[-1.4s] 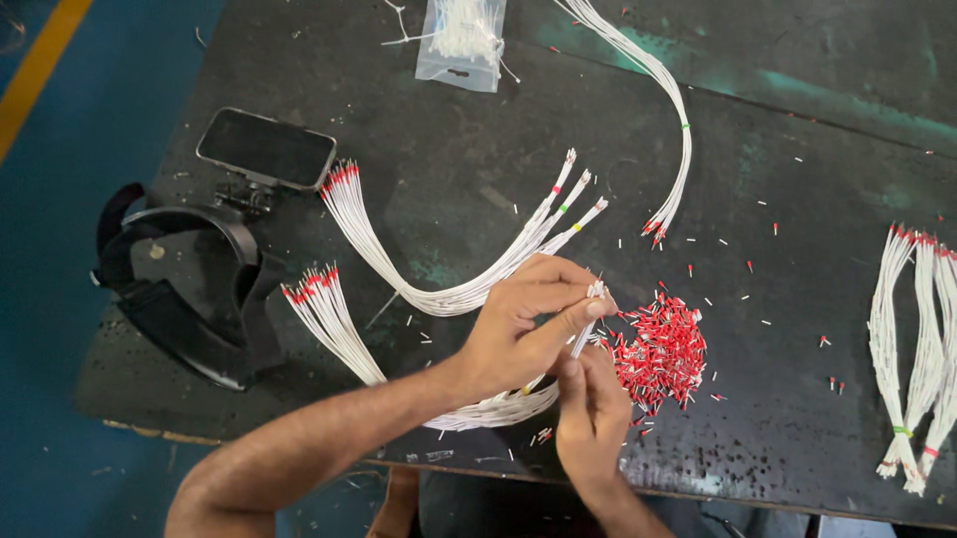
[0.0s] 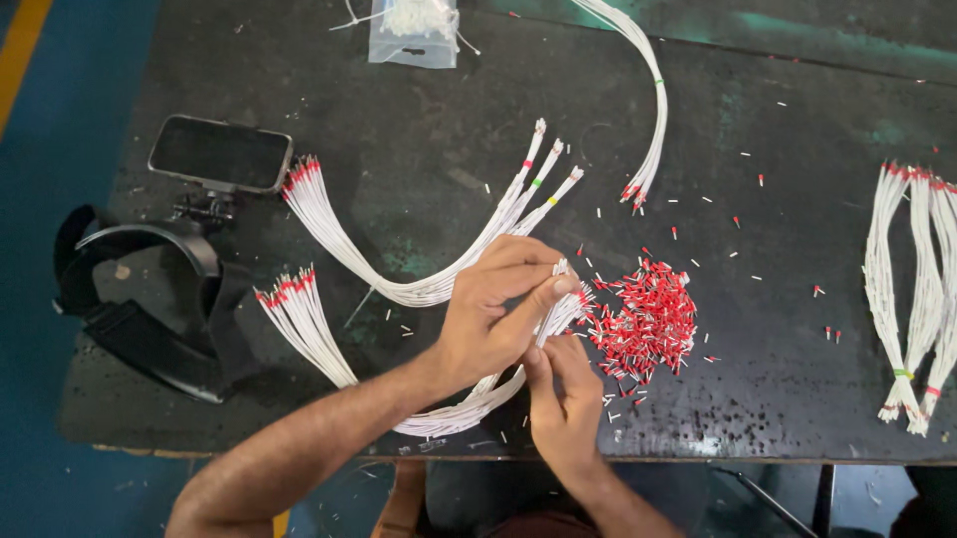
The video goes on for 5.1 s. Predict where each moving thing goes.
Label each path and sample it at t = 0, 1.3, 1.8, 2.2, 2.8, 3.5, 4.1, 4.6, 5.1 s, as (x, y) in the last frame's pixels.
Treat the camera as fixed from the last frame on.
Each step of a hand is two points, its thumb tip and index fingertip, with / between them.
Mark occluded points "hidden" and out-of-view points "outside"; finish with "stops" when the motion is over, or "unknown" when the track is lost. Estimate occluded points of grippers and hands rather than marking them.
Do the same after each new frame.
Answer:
left hand: (562, 286)/(569, 280) (544, 302)/(540, 327) (543, 320)/(540, 322) (543, 323)/(524, 335) (522, 296)/(520, 304) (538, 305)/(535, 314) (537, 304)/(532, 317) (552, 321)/(561, 338) (547, 330)/(558, 320)
right hand: (531, 352)/(522, 346) (561, 284)/(552, 281) (580, 304)/(574, 294) (595, 300)/(608, 286) (615, 288)/(611, 286) (562, 300)/(556, 301) (573, 278)/(569, 279) (583, 304)/(580, 285) (604, 301)/(618, 296)

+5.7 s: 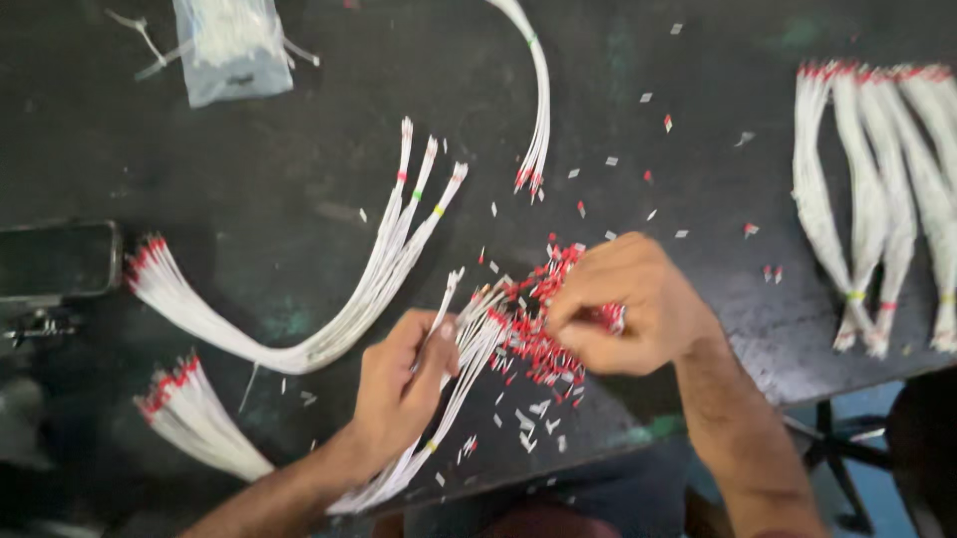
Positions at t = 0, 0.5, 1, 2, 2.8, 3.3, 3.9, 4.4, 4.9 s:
white wire bundle with red tips and yellow band: (366, 489) (373, 489) (371, 487) (406, 409) (351, 286) (353, 297) (356, 311) (354, 482) (352, 483)
left hand: (448, 330)/(458, 328) (467, 351)/(469, 348) (464, 335)/(466, 331) (420, 360)/(424, 346) (363, 293)/(384, 282) unknown
right hand: (583, 327)/(576, 324) (512, 316)/(512, 305) (620, 220)/(601, 207) (643, 159)/(670, 158) (543, 280)/(542, 267) (542, 242)/(546, 232) (531, 215)/(528, 201) (514, 261)/(503, 252) (512, 263)/(507, 259)

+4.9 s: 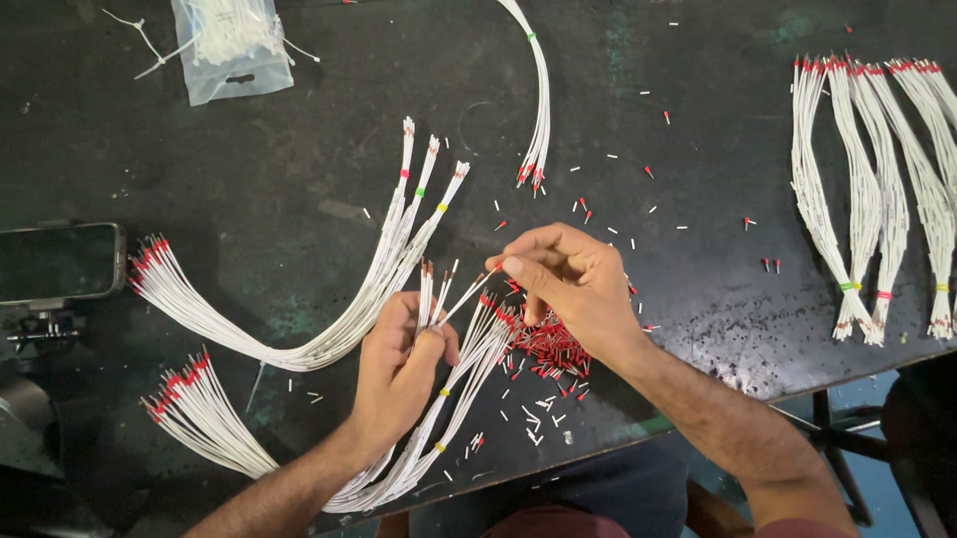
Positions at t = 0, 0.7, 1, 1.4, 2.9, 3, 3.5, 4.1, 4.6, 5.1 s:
white wire bundle with red tips and yellow band: (359, 481) (361, 480) (364, 480) (365, 481) (375, 476) (375, 475) (377, 474) (368, 462) (360, 473) (362, 479)
small red wire ferrule: (495, 267) (491, 279) (508, 298) hidden hidden hidden hidden (479, 273) (483, 271) (493, 273)
left hand: (435, 331)/(442, 317) (435, 328)/(442, 320) (455, 337)/(458, 328) (457, 335)/(454, 328) (459, 337)/(451, 338) (460, 338)/(452, 341) (459, 343)/(453, 342) (437, 325)/(431, 321) (429, 315)/(439, 322) (446, 320)/(448, 323)
right hand: (515, 259)/(510, 256) (502, 282)/(499, 263) (503, 311)/(497, 264) (510, 311)/(505, 305) (511, 316)/(514, 310) (511, 311)/(519, 308) (551, 268)/(561, 259) (560, 279)/(561, 271) (534, 275)/(540, 271) (520, 275)/(516, 263)

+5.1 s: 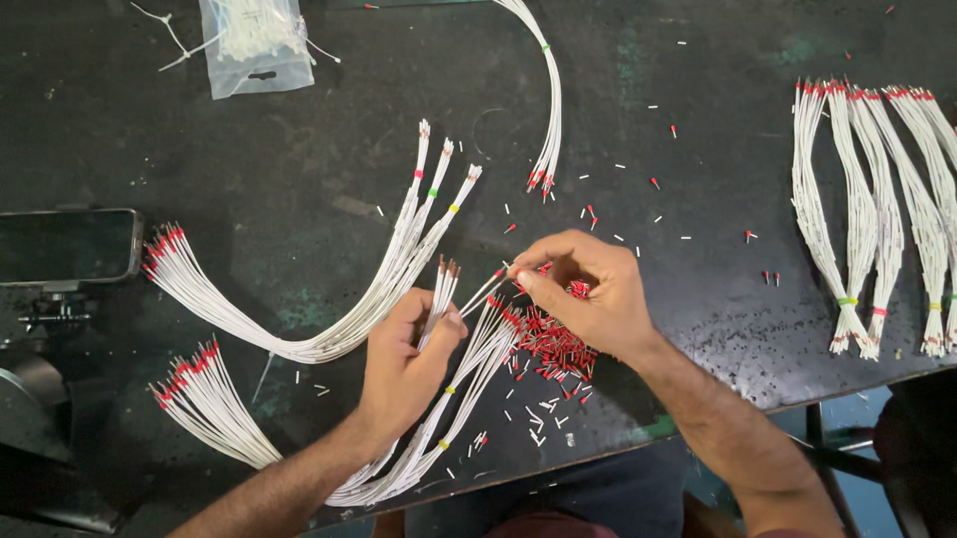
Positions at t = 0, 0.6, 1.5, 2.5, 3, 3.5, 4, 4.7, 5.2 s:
small red wire ferrule: (511, 269) (508, 277) (503, 288) (491, 268) (466, 275) (468, 281) stops
right hand: (528, 277)/(524, 265) (525, 276)/(519, 270) (520, 286)/(515, 277) (543, 278)/(547, 260) (522, 268)/(519, 258) (526, 275)/(517, 268) (522, 267)/(509, 260) stops

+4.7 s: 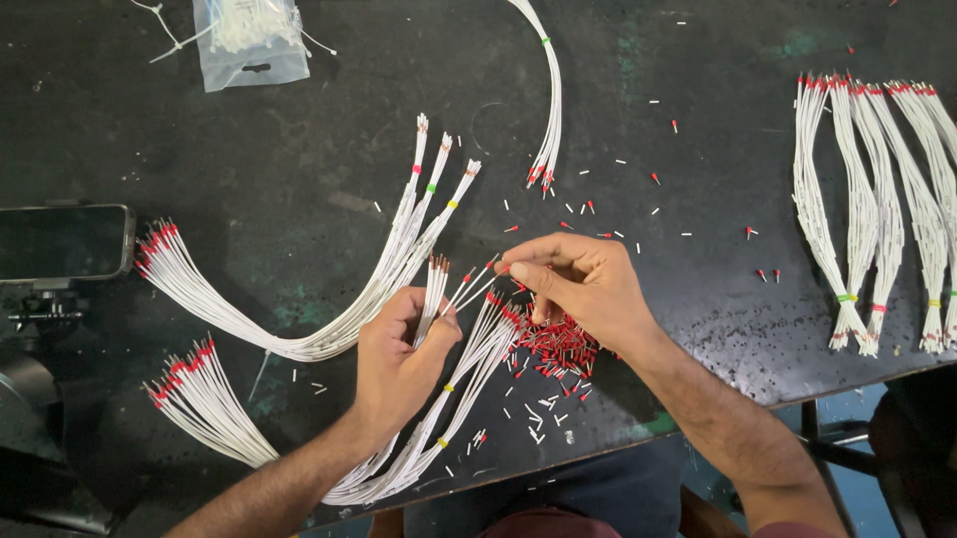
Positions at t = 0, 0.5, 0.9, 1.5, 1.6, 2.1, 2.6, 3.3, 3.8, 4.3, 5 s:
small red wire ferrule: (499, 267) (500, 265) (497, 286) (478, 264) (477, 264) hidden hidden hidden hidden hidden hidden
small red wire ferrule: hidden hidden hidden hidden hidden (517, 253) (502, 273) (501, 275) (499, 279) (471, 276) hidden
left hand: (450, 321)/(448, 318) (451, 321)/(451, 319) (449, 321)/(451, 320) (433, 310)/(433, 288) (432, 314)/(434, 292) (440, 320)/(457, 325) (459, 316)/(468, 291) (460, 318)/(466, 301) (460, 318)/(468, 301) (452, 314)/(447, 300) (440, 326)/(449, 310)
right hand: (522, 268)/(509, 261) (519, 267)/(507, 260) (510, 286)/(499, 279) (510, 268)/(507, 255) (509, 266)/(511, 256) (526, 265)/(525, 247) (519, 279)/(510, 264) (520, 274)/(508, 261) (519, 279)/(505, 266) (511, 277)/(518, 265) (554, 279)/(554, 263)

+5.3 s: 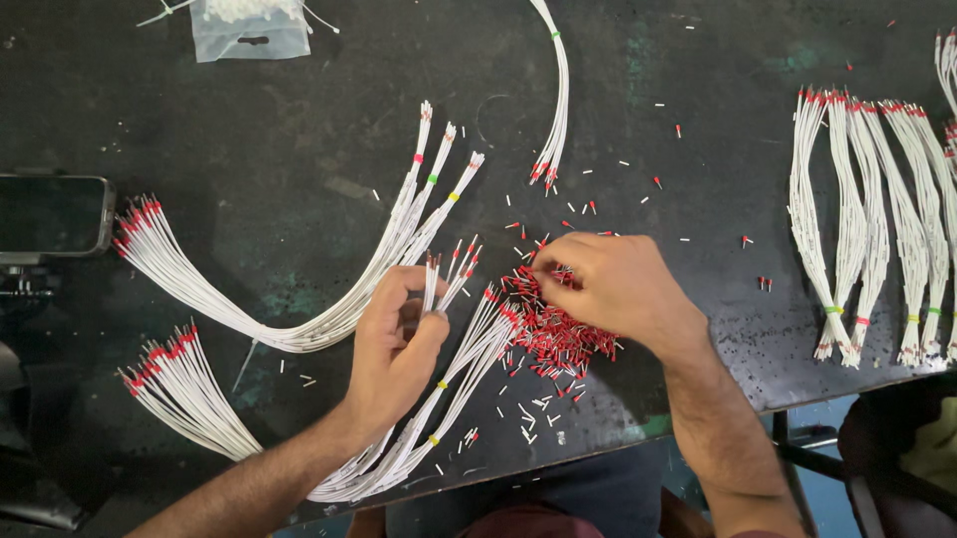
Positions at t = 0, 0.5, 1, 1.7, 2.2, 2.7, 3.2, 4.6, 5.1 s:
small red wire ferrule: hidden (482, 324) (481, 322) (483, 316) (496, 296) (503, 277) (499, 277) (503, 287) (505, 287)
left hand: (439, 319)/(441, 293) (471, 320)/(450, 298) (465, 322)/(451, 295) (472, 315)/(453, 298) (463, 305)/(454, 297) (450, 323)/(452, 295) stops
right hand: (545, 282)/(544, 267) (487, 337)/(492, 320) (494, 331)/(492, 321) (493, 326)/(487, 318) (514, 297)/(516, 290) (523, 283)/(516, 269) (524, 278)/(519, 270) (522, 287)/(518, 276) (525, 287)/(520, 276)

